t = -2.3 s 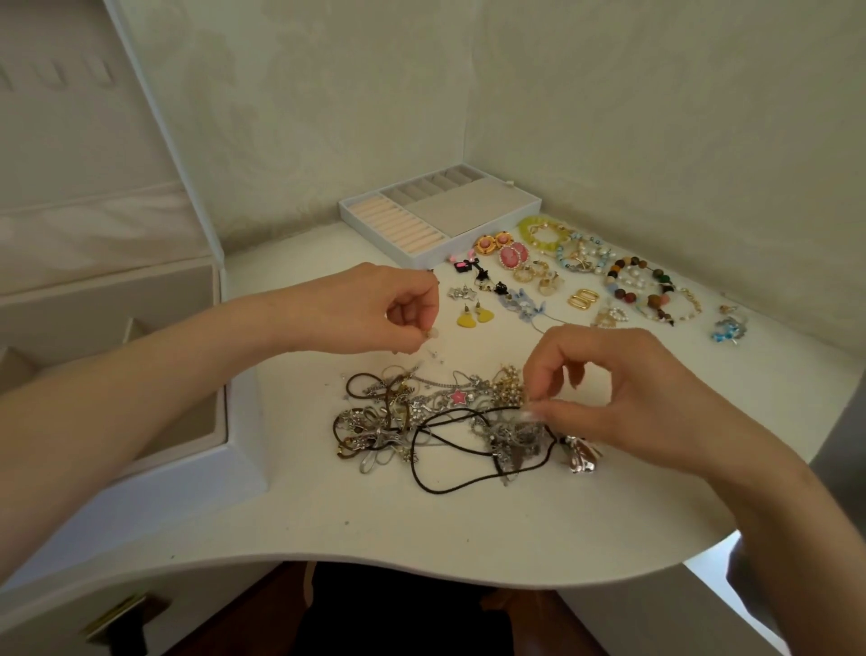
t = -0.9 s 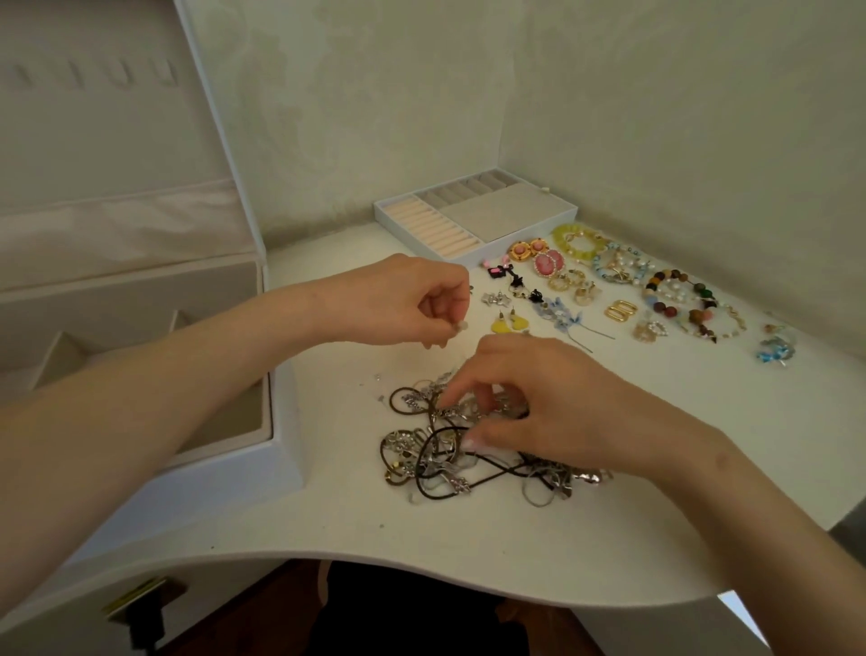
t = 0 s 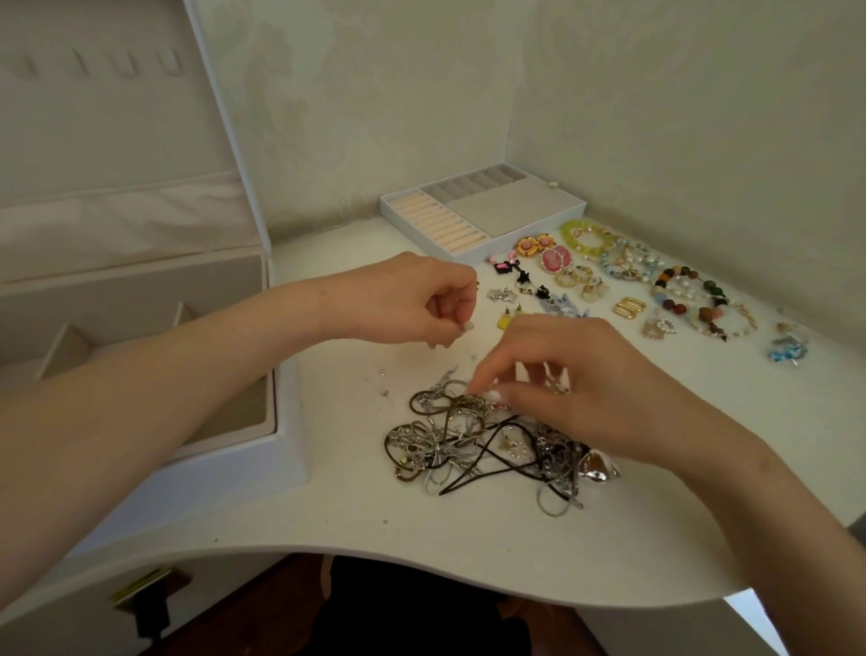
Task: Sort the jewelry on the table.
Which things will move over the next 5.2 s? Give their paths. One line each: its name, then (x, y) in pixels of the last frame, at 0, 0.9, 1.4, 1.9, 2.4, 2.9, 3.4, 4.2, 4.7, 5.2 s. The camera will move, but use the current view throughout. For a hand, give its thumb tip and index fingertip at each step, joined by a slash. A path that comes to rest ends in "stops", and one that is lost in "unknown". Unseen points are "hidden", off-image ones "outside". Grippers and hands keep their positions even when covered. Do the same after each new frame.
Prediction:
tangled bunch of chain necklaces: (480, 440) (495, 424) (483, 426) (483, 426) (483, 426) (483, 426) (494, 430) (494, 433) (494, 428) (500, 428)
black cord necklace with silver bow: (595, 467) (587, 464) (614, 471) stops
small gold earring: hidden hidden hidden hidden hidden hidden hidden (442, 398) (449, 383) (469, 351)
left hand: (469, 329)/(468, 324) (456, 316)/(459, 307) (458, 322)/(459, 315) (465, 324)/(464, 318) (463, 350)/(459, 340) (440, 382)/(450, 355) (425, 426)/(457, 413) (438, 410)/(439, 393) (450, 372)/(449, 375) (469, 353)/(463, 363)
right hand: (481, 398)/(465, 395) (454, 379)/(468, 375) (481, 381)/(480, 377) (535, 468)/(519, 454) (502, 461)/(505, 453) (514, 412)/(525, 408) (527, 408)/(510, 402) (525, 406)/(514, 402) (533, 378)/(513, 377) (461, 358)/(479, 341)

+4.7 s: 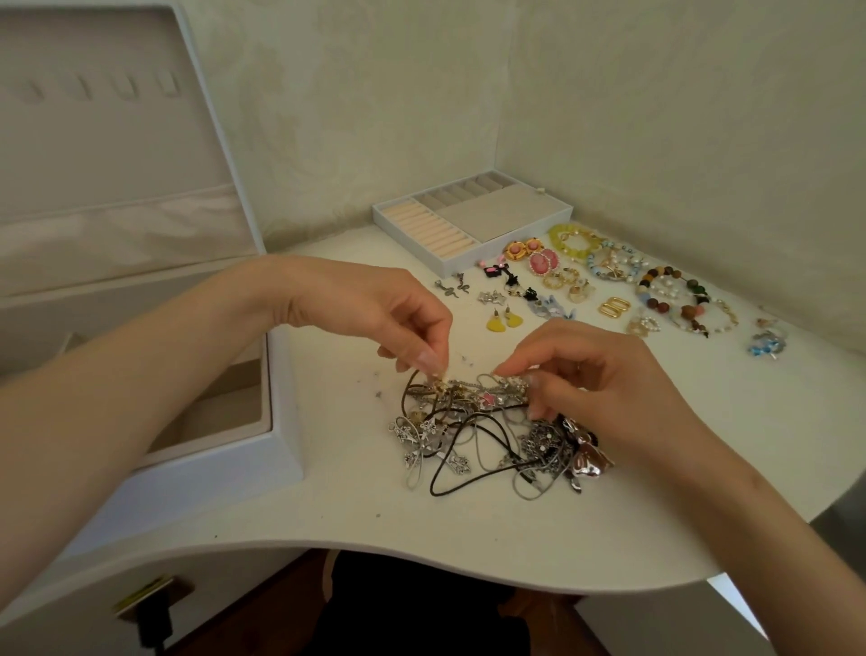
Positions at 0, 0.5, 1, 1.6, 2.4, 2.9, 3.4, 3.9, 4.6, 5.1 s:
gold drop earring: hidden hidden hidden hidden hidden hidden (390, 328) (390, 328) (412, 319) (574, 360)
gold drop earring: hidden hidden hidden hidden hidden hidden (425, 366) (425, 366) (436, 361) (585, 341)
small gold earring: (437, 381) (455, 350) (531, 316) (545, 336) (543, 340) stops
left hand: (438, 371)/(438, 375) (457, 352)/(453, 363) (537, 347)/(531, 305) (529, 346)/(526, 334) (471, 381)/(466, 359) (399, 451)/(404, 423) (360, 444)/(365, 422) (361, 338)/(356, 326) (417, 322)/(406, 310) (578, 358)/(569, 349)
right hand: (518, 376)/(499, 375) (449, 358)/(465, 340) (521, 327)/(539, 317) (541, 331)/(543, 328) (515, 371)/(515, 363) (487, 436)/(464, 436) (515, 405)/(483, 403) (494, 402)/(451, 397) (424, 351)/(431, 349) (582, 341)/(593, 340)

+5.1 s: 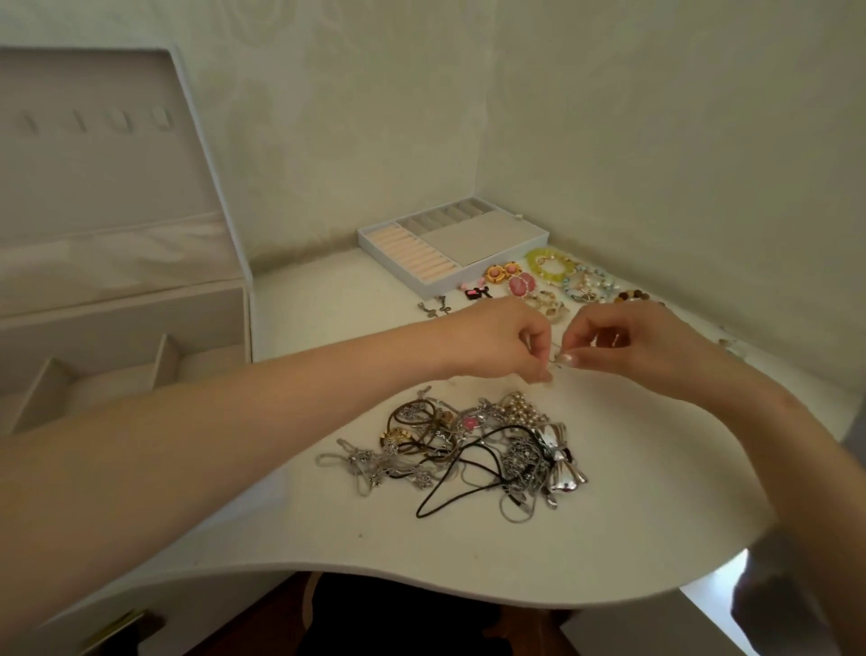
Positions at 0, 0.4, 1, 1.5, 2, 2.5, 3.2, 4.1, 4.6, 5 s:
tangled bunch of chain necklaces: (457, 446) (457, 446) (457, 446) (453, 452) (446, 458) (443, 460) (453, 473) stops
black cord necklace with silver bow: (560, 459) (560, 459) (560, 459) (560, 459) (562, 485) (586, 483) (594, 486) (585, 502) (551, 504) (547, 417)
gold drop earring: (559, 361) (558, 378) (541, 369) (543, 372) (545, 375) (547, 378) (547, 378) (547, 378) (547, 378) hidden
left hand: (553, 378)/(544, 369) (540, 374)/(536, 375) (535, 352)/(520, 355) (427, 440)/(430, 408) (383, 441)/(396, 414) (373, 449)/(380, 432) (373, 391)/(366, 381) (506, 470)/(504, 456) (517, 419)/(511, 415) (531, 465)/(542, 420)
right hand: (556, 361)/(566, 360) (552, 374)/(558, 375) (543, 363)/(542, 359) (520, 429)/(508, 405) (521, 448)/(522, 424) (549, 481)/(535, 439) (559, 442)/(560, 426) (569, 494)/(576, 462) (576, 518)/(548, 473) (549, 439)/(556, 421)

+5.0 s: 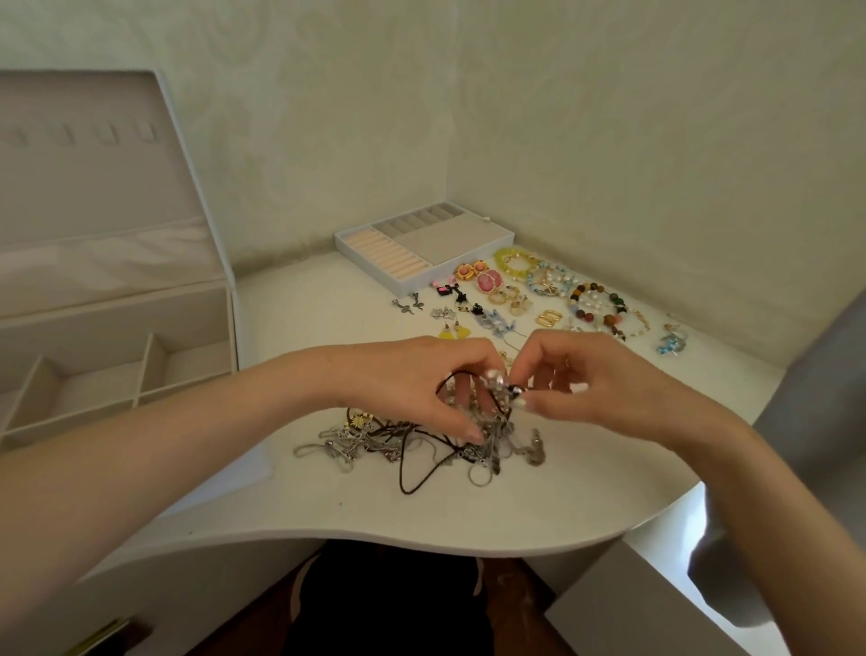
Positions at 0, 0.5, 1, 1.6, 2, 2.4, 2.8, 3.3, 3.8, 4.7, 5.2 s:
black cord necklace with silver bow: (503, 390) (489, 329) (503, 315) (484, 338) (491, 382) (491, 376) (493, 366) (481, 362) (478, 281) (329, 363) (314, 364)
left hand: (492, 434)/(502, 395) (479, 328)/(479, 344) (479, 409)/(484, 386) (454, 369)/(462, 357) (457, 361)/(464, 347) (454, 363)/(457, 356) (498, 390)/(480, 375) (463, 351)/(479, 361) (458, 259)/(485, 308) (341, 327)/(312, 369) (330, 340)/(307, 348)
right hand: (508, 410)/(513, 394) (496, 337)/(493, 326) (500, 330)/(504, 319) (489, 340)/(486, 338) (482, 360)/(481, 369) (483, 343)/(479, 357) (491, 332)/(481, 358) (499, 382)/(489, 362) (470, 356)/(483, 299) (439, 422)/(418, 395) (443, 398)/(426, 393)

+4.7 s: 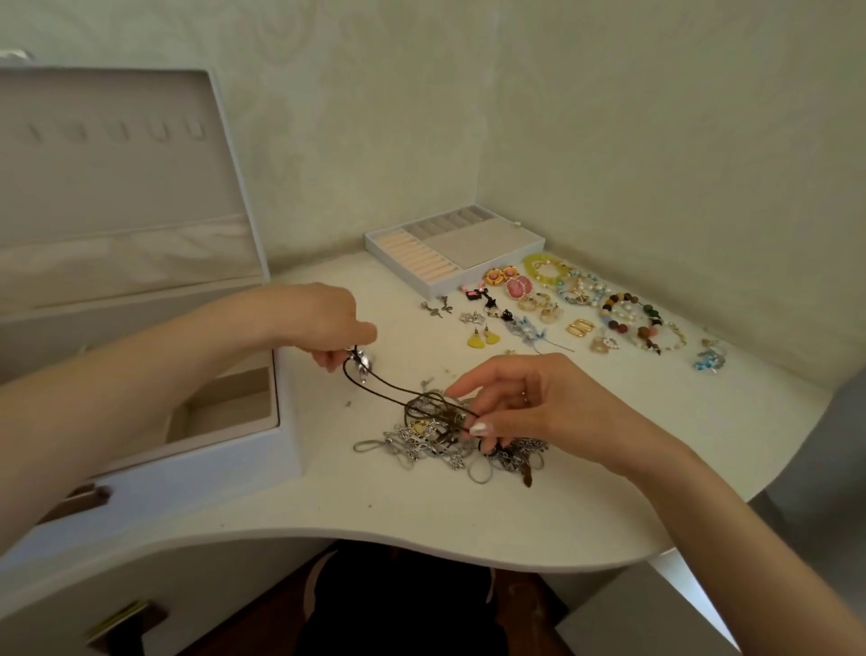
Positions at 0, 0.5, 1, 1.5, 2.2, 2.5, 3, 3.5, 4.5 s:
tangled bunch of chain necklaces: (453, 436) (453, 436) (453, 436) (453, 436) (453, 436) (453, 436) (483, 446) (462, 443) (460, 433)
black cord necklace with silver bow: (360, 364) (344, 364) (330, 374) (312, 376) (350, 374) (348, 384) (341, 357) (395, 401) (405, 400)
left hand: (372, 328)/(342, 369) (360, 341)/(337, 347) (359, 362)/(341, 359) (338, 363)/(325, 359) (363, 363)/(352, 349) (360, 366)/(353, 341) (459, 472)/(464, 437) (447, 393)/(448, 397) (466, 385)/(463, 394)
right hand: (471, 429)/(450, 401) (474, 405)/(458, 399) (366, 393)/(364, 378) (361, 398)/(350, 390) (410, 400)/(412, 391) (437, 375)/(431, 370) (474, 431)/(472, 417) (471, 442)/(473, 429) (446, 440)/(475, 415)

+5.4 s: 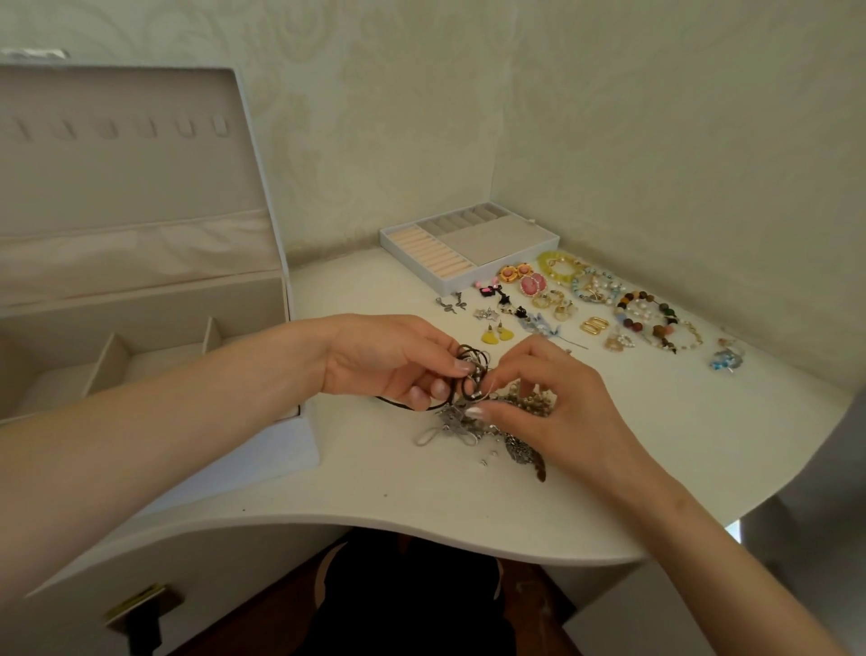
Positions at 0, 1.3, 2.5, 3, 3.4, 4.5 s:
tangled bunch of chain necklaces: (487, 422) (496, 420) (512, 423) (516, 421) (516, 430) (514, 421)
black cord necklace with silver bow: (433, 385) (383, 380) (372, 374) (368, 376) (366, 377) (373, 375)
left hand: (470, 380)/(472, 386) (440, 341)/(449, 346) (425, 320)/(414, 333) (417, 362)/(417, 362) (467, 356)/(460, 368) (459, 324)/(457, 345)
right hand: (463, 410)/(477, 394) (500, 407)/(494, 408) (466, 364)/(471, 366) (469, 343)/(474, 341) (459, 391)/(460, 352) (469, 361)/(472, 361)

